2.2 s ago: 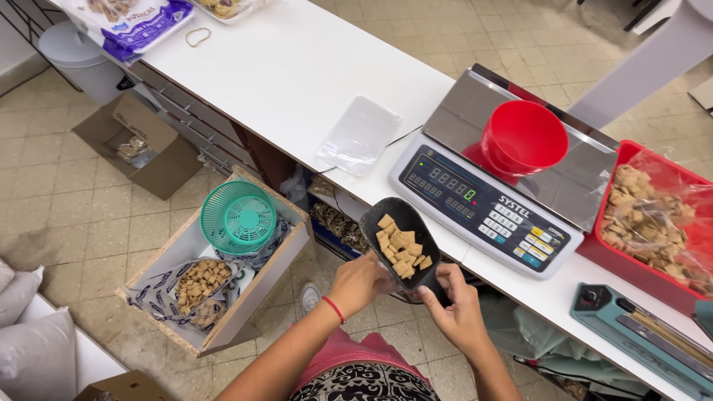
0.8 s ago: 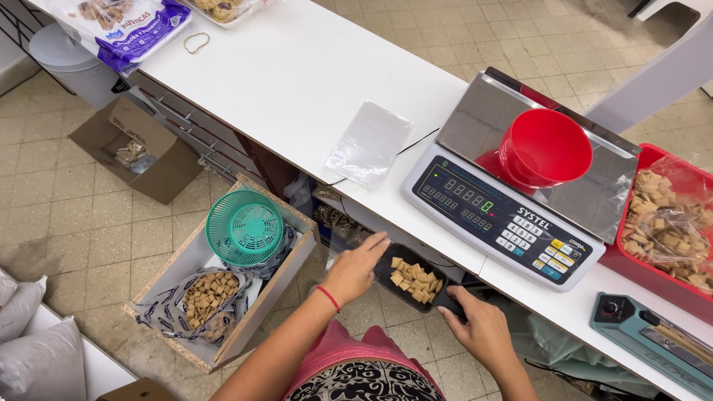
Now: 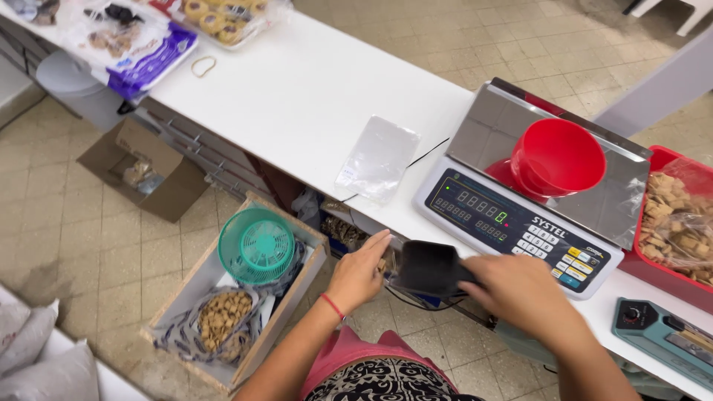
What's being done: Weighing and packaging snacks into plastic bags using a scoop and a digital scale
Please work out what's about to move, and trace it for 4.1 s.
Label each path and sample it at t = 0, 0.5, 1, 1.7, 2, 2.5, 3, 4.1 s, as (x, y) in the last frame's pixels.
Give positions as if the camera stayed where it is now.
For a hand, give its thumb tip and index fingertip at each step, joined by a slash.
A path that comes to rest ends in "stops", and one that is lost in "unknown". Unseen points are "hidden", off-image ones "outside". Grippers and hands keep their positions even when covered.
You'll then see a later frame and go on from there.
black plastic scoop: (430, 268) (496, 306) (447, 307) (339, 307) (250, 311) (223, 300) (258, 287) (224, 292)
small clear plastic bag: (389, 265) (440, 237) (627, 130) (547, 161) stops
large printed bag of snacks: (218, 321) (218, 321) (218, 321) (218, 321) (218, 321) (193, 313) (167, 321) (138, 330)
left hand: (371, 270)/(391, 236) (443, 222)/(494, 194) (647, 112)/outside (290, 334)/(290, 318) (215, 381)/(209, 366) (188, 337)/(156, 330) (193, 308)/(170, 276) (180, 325)/(177, 280)
right hand: (465, 287)/(473, 276) (523, 343)/(531, 330) (472, 336)/(476, 324) (374, 316)/(371, 301) (278, 307)/(279, 297) (241, 291)/(244, 293) (268, 273)/(277, 275) (235, 291)/(242, 298)

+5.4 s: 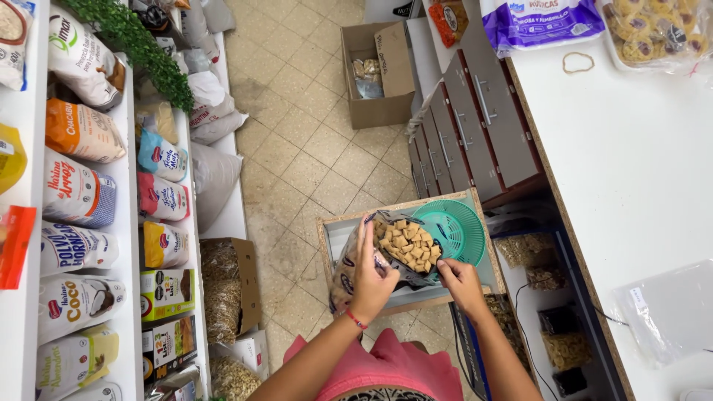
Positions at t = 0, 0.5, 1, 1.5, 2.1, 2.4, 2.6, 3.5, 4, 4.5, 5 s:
black plastic scoop: (409, 247) (398, 255) (434, 289) outside outside outside outside outside outside outside outside
large printed bag of snacks: (359, 263) (359, 259) (374, 275) (529, 358) hidden hidden hidden hidden hidden hidden hidden
left hand: (386, 271)/(367, 219) (362, 293)/(341, 252) (364, 295)/(355, 258) (630, 387)/(661, 376) outside outside outside outside outside outside outside
right hand: (440, 262)/(442, 282) (424, 265)/(428, 283) (466, 308)/(473, 331) outside outside outside outside unknown

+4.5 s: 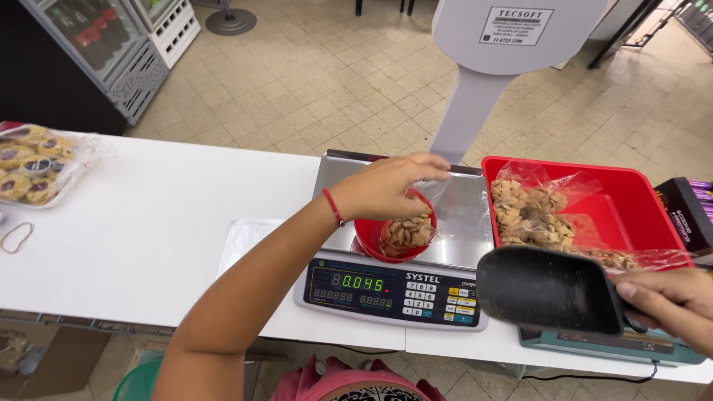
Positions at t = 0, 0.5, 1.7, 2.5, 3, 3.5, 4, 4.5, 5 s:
black plastic scoop: (551, 291) (416, 344) (466, 205) (463, 227) (466, 235) (459, 234) (460, 236) (453, 234) (577, 302)
small clear plastic bag: (410, 226) (411, 223) (412, 223) (421, 222) (424, 219) (422, 218) (423, 220) (422, 221) (411, 215)
left hand: (418, 202)/(448, 179) (308, 346)/(318, 335) (396, 249)/(407, 164) (397, 228)/(401, 177) (396, 218)/(407, 208) (393, 218)/(408, 194) (401, 216)/(411, 192) (399, 215)/(411, 189) (314, 225)/(311, 200)
right hand: (622, 288)/(594, 297) (460, 336)/(471, 356) (510, 217)/(507, 189) (506, 238)/(508, 238) (504, 253)/(505, 276) (497, 253)/(492, 268) (499, 253)/(494, 272) (493, 250)/(508, 277) (623, 334)/(604, 328)

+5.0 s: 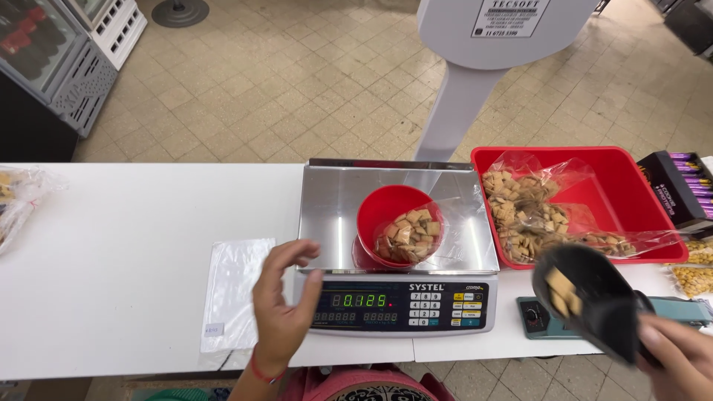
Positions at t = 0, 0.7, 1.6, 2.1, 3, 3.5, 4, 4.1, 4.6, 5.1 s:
black plastic scoop: (588, 301) (577, 347) (501, 243) (463, 237) (463, 231) (462, 230) (462, 219) (463, 221) (484, 228) (617, 294)
small clear plastic bag: (413, 233) (413, 233) (421, 237) (416, 231) (418, 232) (416, 233) (418, 226) (418, 227) (418, 228) (440, 221)
left hand: (318, 269)/(311, 243) (352, 317)/(331, 278) (393, 252)/(396, 234) (389, 242)/(397, 240) (405, 243)/(406, 239) (398, 244)/(407, 233) (409, 233)/(409, 229) (411, 233)/(416, 229) (398, 251)/(399, 240) (359, 250)/(350, 225)
right hand: (638, 331)/(617, 325) (638, 362)/(618, 354) (563, 270)/(555, 266) (510, 247)/(510, 242) (509, 234)/(516, 229) (509, 236)/(502, 246) (508, 221)/(505, 217) (508, 224)/(501, 221) (528, 244)/(515, 246) (667, 332)/(665, 360)

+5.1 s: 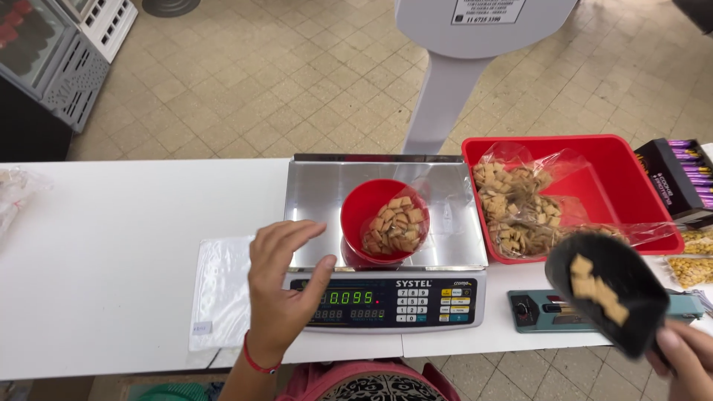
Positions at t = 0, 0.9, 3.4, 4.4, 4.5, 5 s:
black plastic scoop: (607, 293) (546, 377) (410, 362) (318, 336) (319, 336) (320, 299)
small clear plastic bag: hidden hidden (230, 302) (203, 288) (204, 291) (149, 324)
left hand: (333, 256)/(323, 230) (457, 264)/(443, 145) (236, 366)/(236, 366) (216, 336)/(209, 342) (217, 344)/(200, 353) (126, 356)/(123, 364)
right hand: (657, 332)/(654, 360) outside (449, 342)/(448, 341) (357, 342)/(353, 342) (358, 342)/(352, 343) (347, 349)/(350, 329)

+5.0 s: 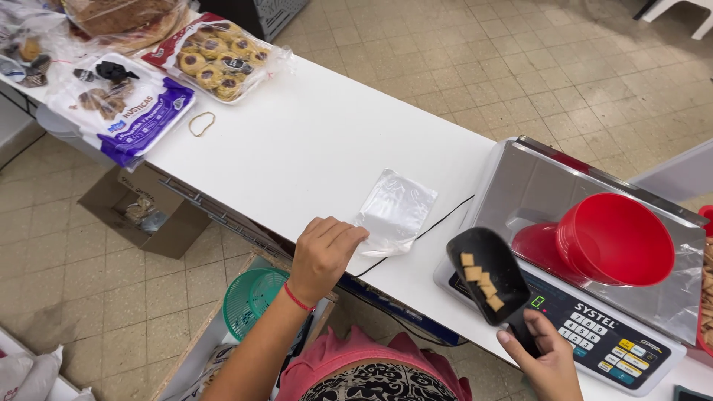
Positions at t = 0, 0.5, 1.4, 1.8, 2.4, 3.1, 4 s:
black plastic scoop: (489, 277) (466, 242) (524, 204) (475, 227) (298, 328) (221, 392) (264, 365)
large printed bag of snacks: (226, 380) (226, 380) (226, 380) (226, 380) (226, 380) (210, 385) (218, 389)
small clear plastic bag: (394, 215) (395, 279) (414, 303) (375, 324) outside outside hidden
left hand: (365, 230)/(363, 235) (380, 273)/(387, 283) (397, 307)/(399, 301) (352, 305)/(359, 312) outside outside (193, 394)/(199, 395)
right hand: (501, 335)/(507, 319) (464, 303)/(465, 282) (488, 267)/(509, 248) (451, 298)/(476, 285) (335, 385)/(333, 359) (242, 388)/(254, 379) (285, 370)/(287, 371)

